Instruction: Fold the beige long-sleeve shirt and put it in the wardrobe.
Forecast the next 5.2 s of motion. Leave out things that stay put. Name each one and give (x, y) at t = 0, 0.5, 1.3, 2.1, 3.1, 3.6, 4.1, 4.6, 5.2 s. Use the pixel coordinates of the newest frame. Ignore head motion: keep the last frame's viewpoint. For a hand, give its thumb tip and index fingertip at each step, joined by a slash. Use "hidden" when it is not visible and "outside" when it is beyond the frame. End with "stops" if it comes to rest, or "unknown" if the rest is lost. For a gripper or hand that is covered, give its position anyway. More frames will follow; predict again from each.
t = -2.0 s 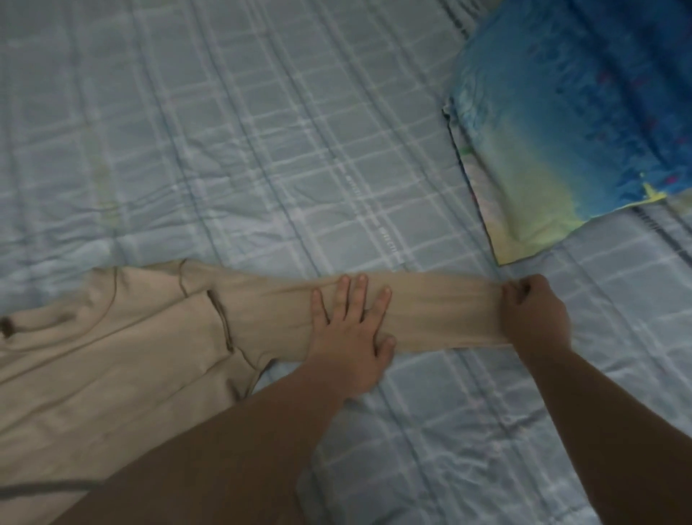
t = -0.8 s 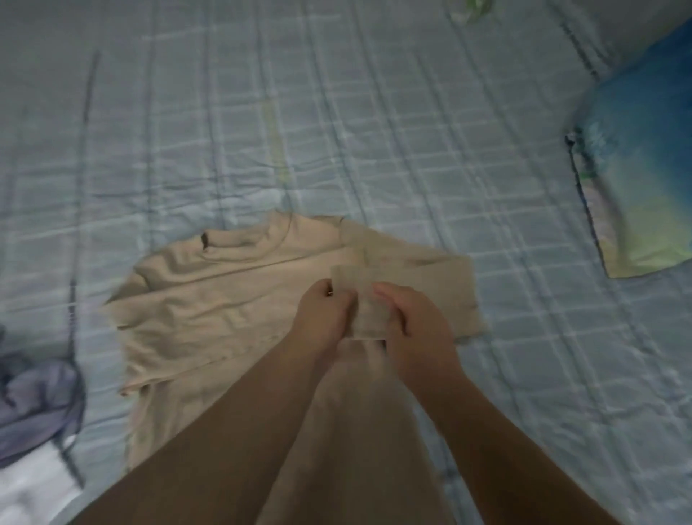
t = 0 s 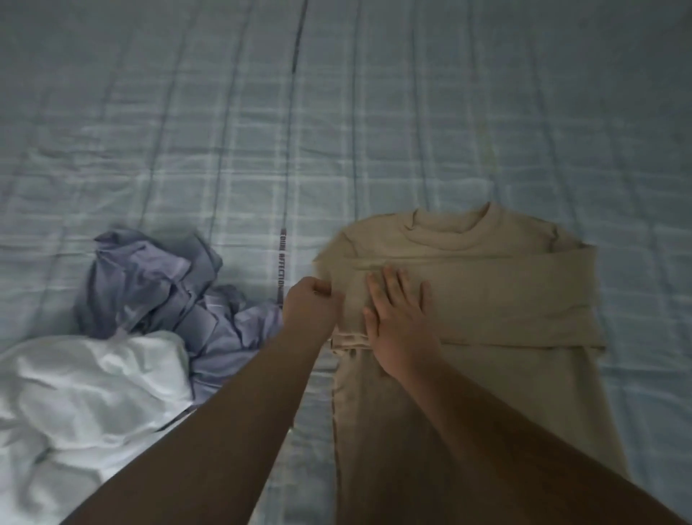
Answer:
beige long-sleeve shirt: (470, 357) (472, 378) (483, 439) (506, 517) (539, 455) (477, 346) (468, 333) (459, 329) (467, 327)
left hand: (342, 293)/(334, 293) (344, 346)/(328, 325) outside outside (332, 445)/(343, 444) (334, 271)/(339, 264) (390, 284)/(385, 251) (437, 285)/(420, 247) (407, 347)/(392, 310)
right hand: (369, 310)/(373, 279) (387, 347)/(385, 308) outside outside outside (609, 260)/(597, 260) (540, 275)/(539, 246) (477, 282)/(481, 244) (541, 328)/(539, 292)

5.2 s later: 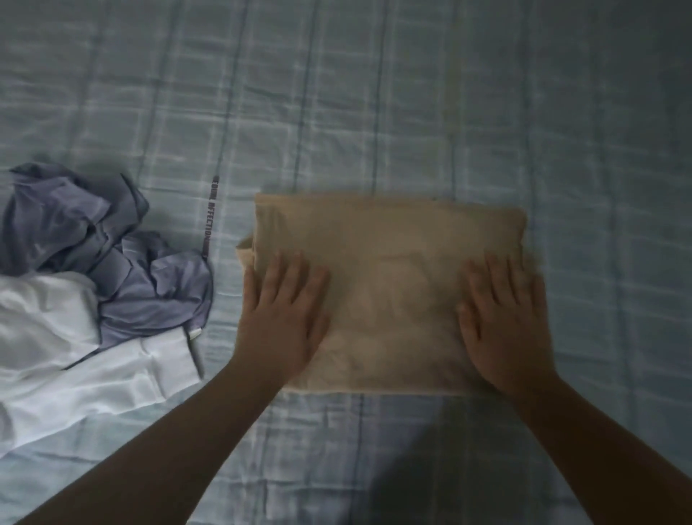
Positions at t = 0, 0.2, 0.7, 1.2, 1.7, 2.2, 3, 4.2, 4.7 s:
beige long-sleeve shirt: (391, 294) (388, 296) (377, 291) (383, 272) (330, 286) (309, 289) (314, 291) (333, 403) (326, 350)
left hand: (324, 309)/(318, 271) (310, 327)/(304, 287) (442, 258)/(447, 244) (515, 247)/(512, 236) (279, 222)/(291, 176) (249, 236)/(254, 202) (259, 349)/(261, 305) outside/(299, 445) (225, 317)/(281, 334)
right hand: (466, 302)/(475, 265) (475, 322)/(484, 286) (511, 331)/(533, 308) (508, 337)/(518, 310) (278, 371)/(261, 321) (265, 377)/(252, 347) (336, 360)/(342, 315) (392, 517)/(366, 457) (406, 323)/(398, 331)

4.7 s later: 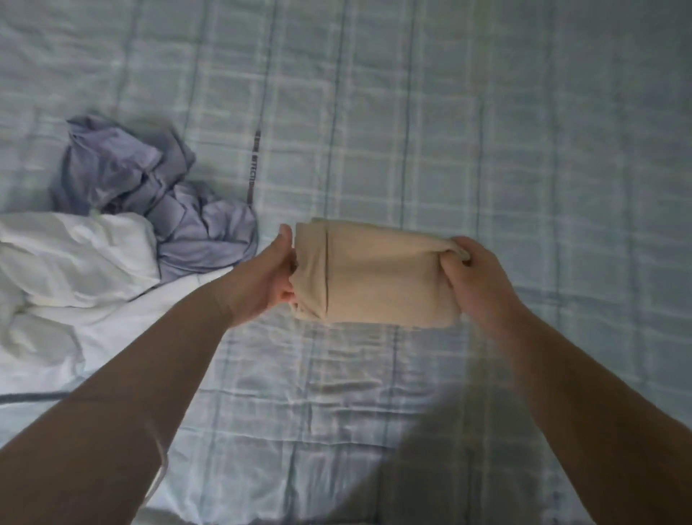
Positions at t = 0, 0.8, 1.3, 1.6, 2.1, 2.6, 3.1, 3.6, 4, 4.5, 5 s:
beige long-sleeve shirt: (376, 273) (383, 279) (371, 286) (373, 289) (363, 425) hidden hidden hidden hidden hidden hidden
left hand: (302, 228)/(336, 260) (364, 279)/(361, 237) (345, 277)/(331, 234) (328, 282)/(295, 270) (265, 381)/(273, 349) unknown
right hand: (444, 255)/(437, 261) (407, 275)/(410, 234) (403, 278)/(417, 241) (407, 278)/(448, 260) (448, 353)/(423, 330) unknown

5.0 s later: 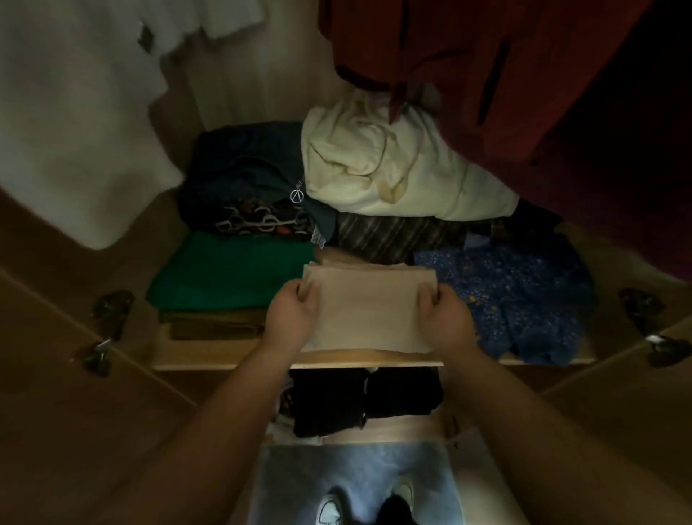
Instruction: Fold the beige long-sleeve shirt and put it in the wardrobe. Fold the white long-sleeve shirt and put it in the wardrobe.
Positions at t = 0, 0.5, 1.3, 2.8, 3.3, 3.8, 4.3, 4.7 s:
beige long-sleeve shirt: (368, 308) (365, 295) (367, 325) hidden hidden hidden hidden hidden
left hand: (316, 285)/(310, 293) (368, 305)/(360, 277) (486, 413)/(467, 356) unknown
right hand: (423, 284)/(426, 297) (379, 308)/(386, 286) (516, 420)/(525, 379) unknown

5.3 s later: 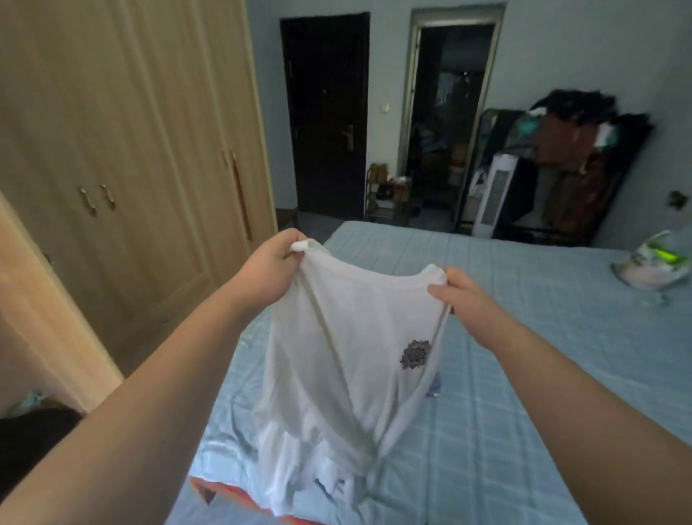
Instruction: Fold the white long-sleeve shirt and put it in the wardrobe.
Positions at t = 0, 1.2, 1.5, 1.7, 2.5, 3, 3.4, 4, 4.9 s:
white long-sleeve shirt: (346, 368) outside outside outside outside outside (613, 419) (563, 422) (565, 438)
left hand: (299, 248)/(309, 255) (602, 234)/(587, 240) (611, 248)/(601, 251) (595, 238)/(590, 251) (564, 285)/(566, 294) (594, 297)/(584, 301) (543, 339)/(537, 340) (509, 357)/(506, 354) (537, 393)/(528, 378)
right hand: (425, 291)/(428, 288) outside outside outside outside outside (659, 361)/(652, 364) (584, 368)/(583, 368) (570, 406)/(569, 392)

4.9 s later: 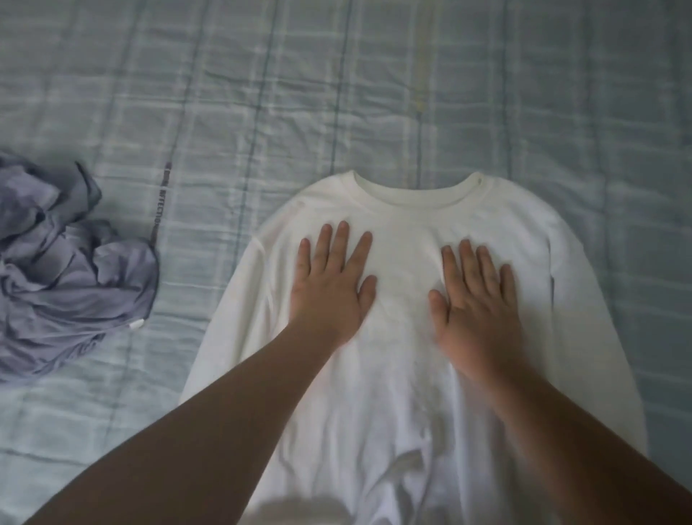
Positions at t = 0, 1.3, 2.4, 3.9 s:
white long-sleeve shirt: (405, 373) (325, 427) (279, 417) (55, 471)
left hand: (370, 276)/(363, 234) outside outside/(27, 490) outside
right hand: (440, 293)/(453, 253) (142, 472)/(153, 411) (83, 461)/(67, 418) outside

